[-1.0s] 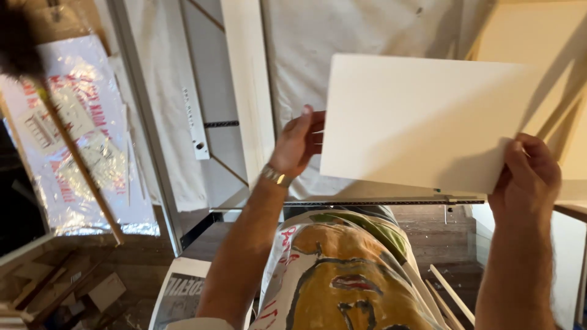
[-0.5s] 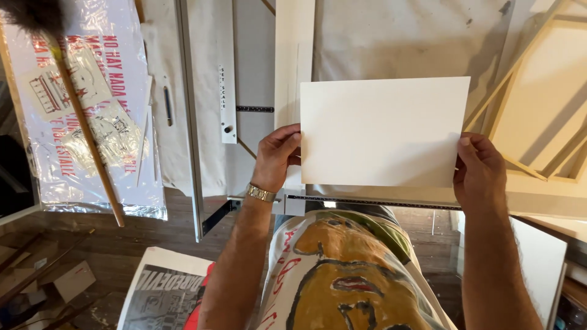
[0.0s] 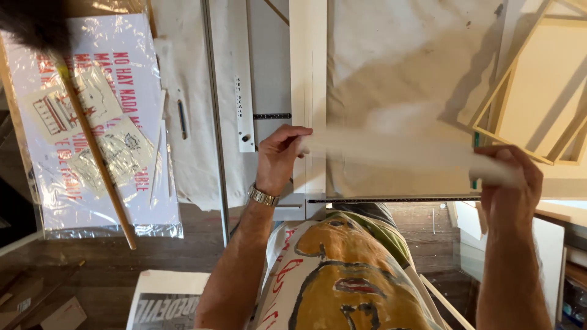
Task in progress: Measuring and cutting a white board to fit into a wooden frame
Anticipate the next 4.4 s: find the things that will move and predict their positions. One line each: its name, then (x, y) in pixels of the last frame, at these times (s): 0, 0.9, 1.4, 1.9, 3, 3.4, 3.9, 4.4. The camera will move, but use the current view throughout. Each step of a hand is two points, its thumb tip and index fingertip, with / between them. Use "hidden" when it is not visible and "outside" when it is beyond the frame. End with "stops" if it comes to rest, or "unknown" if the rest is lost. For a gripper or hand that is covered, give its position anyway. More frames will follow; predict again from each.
white rectangular board: (399, 152) (384, 159) (440, 152) outside (400, 108) stops
left hand: (302, 137)/(310, 133) (303, 142)/(300, 141) (321, 139)/(326, 135) (407, 152)/(414, 130) (359, 140)/(353, 129) (356, 146)/(352, 134) (353, 147)/(351, 132) (342, 159)/(356, 147)
right hand: (498, 154)/(482, 156) (473, 162)/(471, 200) (521, 166)/(511, 181) outside (422, 158)/(432, 144) (434, 158)/(446, 143) (436, 157)/(442, 146) (466, 166)/(474, 156)

